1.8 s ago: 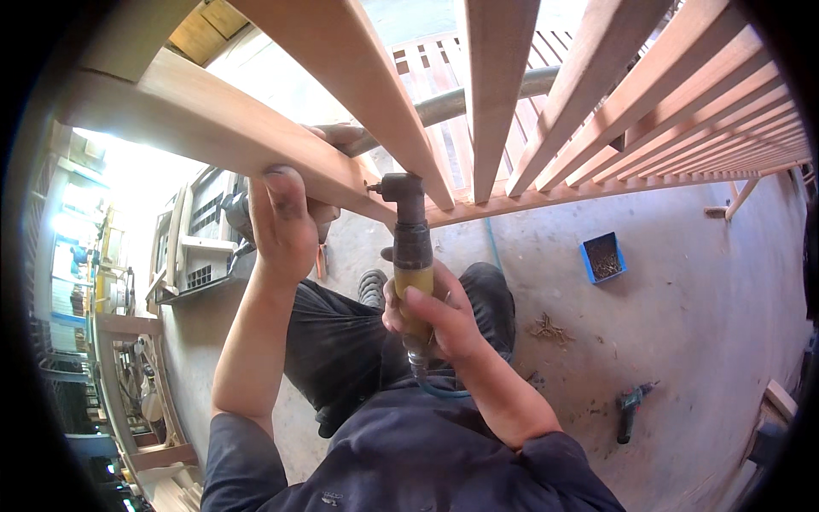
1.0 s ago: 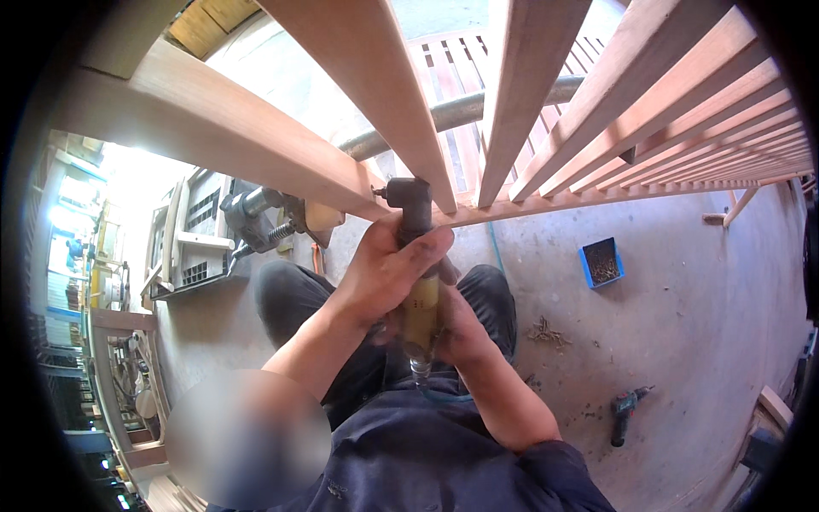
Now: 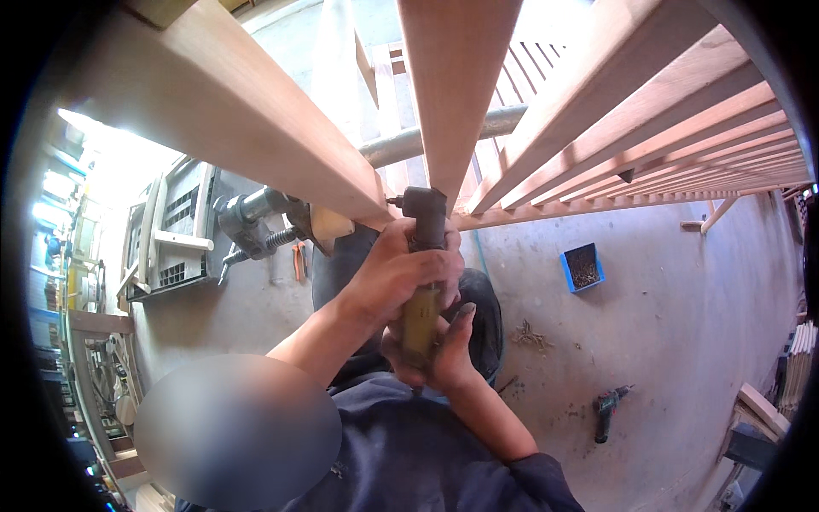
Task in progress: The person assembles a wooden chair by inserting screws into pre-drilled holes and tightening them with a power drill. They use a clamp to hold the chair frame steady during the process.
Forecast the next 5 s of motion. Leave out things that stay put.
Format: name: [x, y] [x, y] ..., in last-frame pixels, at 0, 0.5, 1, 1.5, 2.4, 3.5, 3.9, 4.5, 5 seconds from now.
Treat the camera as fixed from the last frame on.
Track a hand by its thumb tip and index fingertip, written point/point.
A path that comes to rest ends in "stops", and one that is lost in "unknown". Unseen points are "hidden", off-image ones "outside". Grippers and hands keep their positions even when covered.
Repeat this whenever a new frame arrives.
yellow and black right-angle air drill: [425, 275] [427, 276] [431, 271] [425, 267] [423, 265] [411, 273] [414, 268] [411, 265] [418, 270]
left hand: [461, 262]/[453, 254] [463, 258]/[453, 252] [454, 266]/[436, 231] [456, 273]/[445, 227] [459, 265]/[443, 248] [461, 270]/[408, 196] [463, 268]/[412, 195] [442, 269]/[422, 197] [446, 271]/[440, 246]
right hand: [484, 302]/[392, 328] [476, 294]/[395, 331] [487, 298]/[396, 332] [481, 304]/[390, 333] [487, 307]/[400, 333] [467, 310]/[384, 340] [455, 311]/[391, 330] [475, 304]/[388, 341] [482, 304]/[385, 335]

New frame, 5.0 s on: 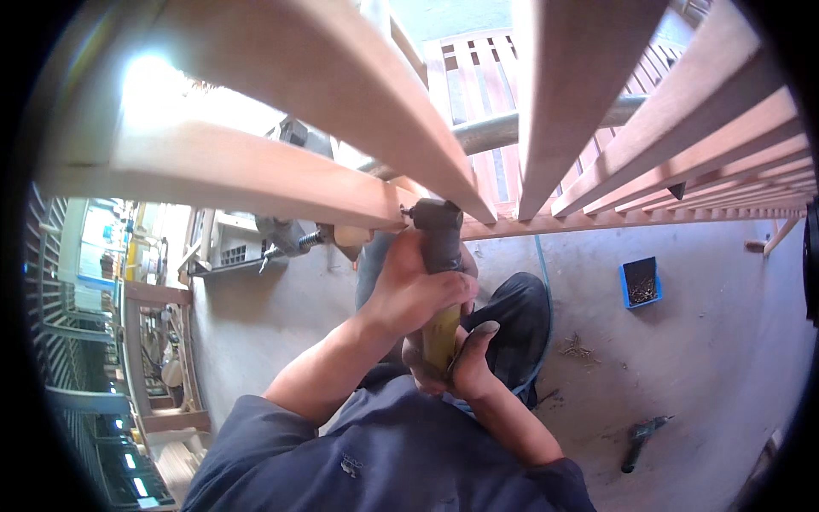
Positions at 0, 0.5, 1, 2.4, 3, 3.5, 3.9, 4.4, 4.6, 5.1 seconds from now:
yellow and black right-angle air drill: [442, 279] [448, 278] [456, 276] [453, 296] [451, 290] [461, 277] [472, 274] [468, 280] [472, 278] [465, 278]
left hand: [466, 283]/[466, 256] [471, 279]/[471, 253] [477, 279]/[475, 230] [460, 212]/[344, 185] [462, 220]/[341, 181] [478, 300]/[454, 264] [497, 308]/[479, 295] [499, 307]/[483, 287] [506, 301]/[480, 291] [500, 300]/[476, 290]
right hand: [504, 321]/[407, 338] [508, 316]/[415, 341] [520, 313]/[426, 334] [516, 304]/[431, 334] [515, 311]/[433, 323] [440, 329]/[440, 316] [436, 321]/[451, 307] [442, 359]/[441, 341] [441, 349]/[443, 340] [440, 345]/[446, 340]

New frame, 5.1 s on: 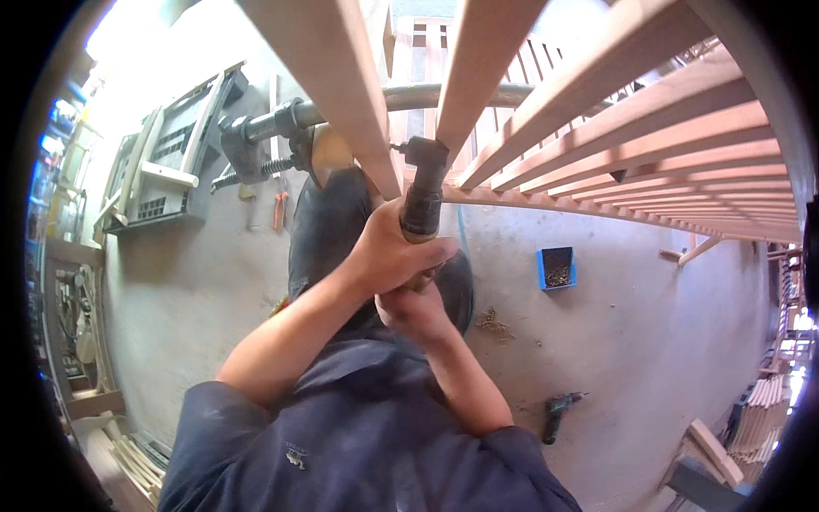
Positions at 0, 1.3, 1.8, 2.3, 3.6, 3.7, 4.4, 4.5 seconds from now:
yellow and black right-angle air drill: [418, 228] [413, 229] [437, 230] [421, 229] [519, 401] stops
long thin metal drill bit: hidden hidden hidden hidden hidden [255, 246] [472, 238] [460, 222]
left hand: [457, 247]/[433, 237] [441, 264]/[432, 247] [451, 249]/[438, 235] [430, 238]/[416, 232] [268, 242]/[263, 245] [242, 237]/[235, 241] [311, 218]/[263, 173] [323, 199]/[263, 138]
right hand: [384, 296]/[390, 293] [377, 284]/[388, 257] [392, 309]/[391, 300] [382, 294]/[373, 292] [496, 403]/[502, 410] [499, 401]/[511, 407] [486, 247]/[480, 242] [475, 231]/[467, 224]

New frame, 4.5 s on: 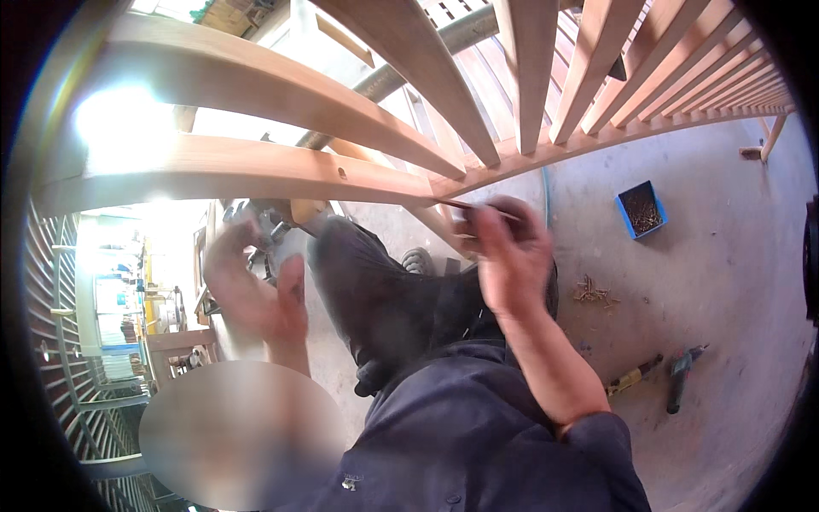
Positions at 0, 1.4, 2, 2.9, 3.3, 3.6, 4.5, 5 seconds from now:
long thin metal drill bit: [476, 209] [429, 132] [434, 133] [420, 155] [413, 154] [397, 150] [404, 157] [394, 156]
left hand: [307, 249]/[244, 222] [357, 170]/[326, 141] [355, 165]/[320, 130] [334, 173]/[317, 136] [356, 190]/[307, 151] [349, 193]/[309, 157] [357, 171]/[307, 146] [363, 224]/[286, 198]
right hand: [494, 212]/[488, 206] [417, 118]/[415, 121] [425, 133]/[418, 129] [421, 143]/[420, 156] [401, 156]/[398, 156] [381, 157]/[380, 169] [384, 157]/[406, 161] [423, 136]/[432, 145]

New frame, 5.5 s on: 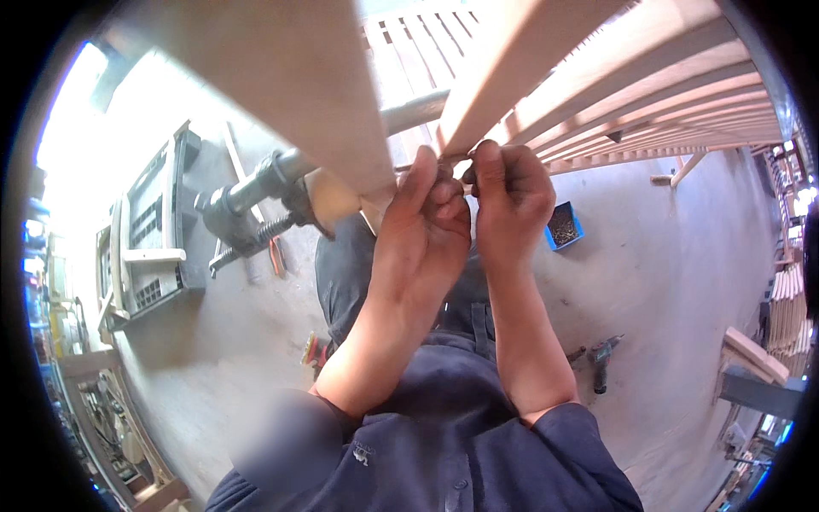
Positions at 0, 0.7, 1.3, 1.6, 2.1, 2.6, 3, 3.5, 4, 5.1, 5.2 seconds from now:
long thin metal drill bit: [448, 160] [456, 155] [441, 159] [437, 158] [430, 160] [431, 162] [429, 160] [427, 164] [427, 164] [447, 170] [446, 170]
left hand: [417, 153]/[432, 154] [427, 157]/[434, 146] [417, 163]/[429, 146] [402, 157]/[418, 151] [395, 158]/[408, 146] [390, 159]/[406, 154] [402, 155]/[412, 157] [402, 161]/[420, 157] [396, 162]/[416, 153] [340, 277]/[316, 290] [304, 272]/[259, 292]
right hand: [482, 147]/[481, 166] [486, 149]/[481, 159] [480, 152]/[475, 151] [475, 153]/[469, 152] [475, 154]/[469, 162] [470, 145]/[465, 162] [472, 150]/[466, 164] [468, 156]/[462, 165] [467, 155]/[459, 166] [457, 175]/[460, 177] [454, 177]/[457, 180]

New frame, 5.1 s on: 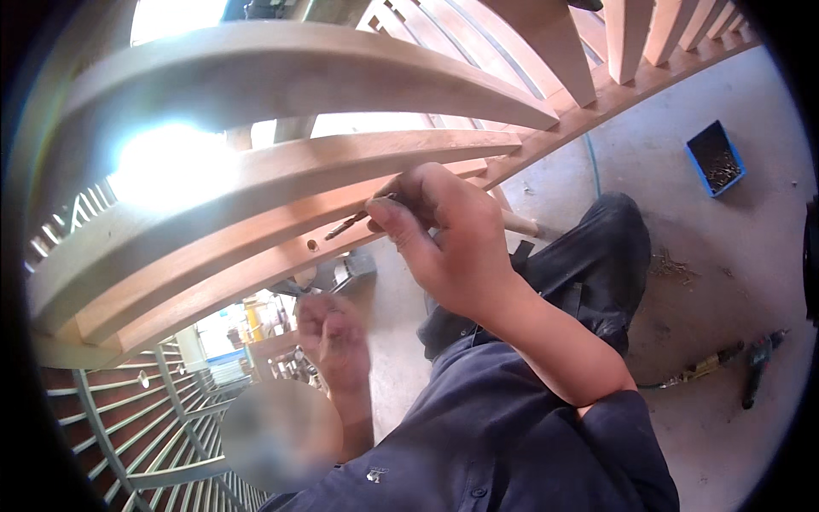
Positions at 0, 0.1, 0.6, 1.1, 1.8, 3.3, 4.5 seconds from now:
long thin metal drill bit: [362, 215] [367, 212] [367, 224] [344, 229] [329, 247] [333, 252] [358, 206]
left hand: [336, 314]/[329, 321] [295, 322]/[289, 328] [243, 287]/[235, 258] [235, 293]/[244, 287] [239, 291]/[240, 262] [248, 284]/[249, 276] [325, 242]/[282, 221]
right hand: [381, 211]/[399, 204] [384, 212]/[403, 205] [385, 235]/[394, 219] [359, 244]/[369, 227] [324, 261]/[337, 242] [320, 256]/[340, 255] [337, 222]/[349, 227]

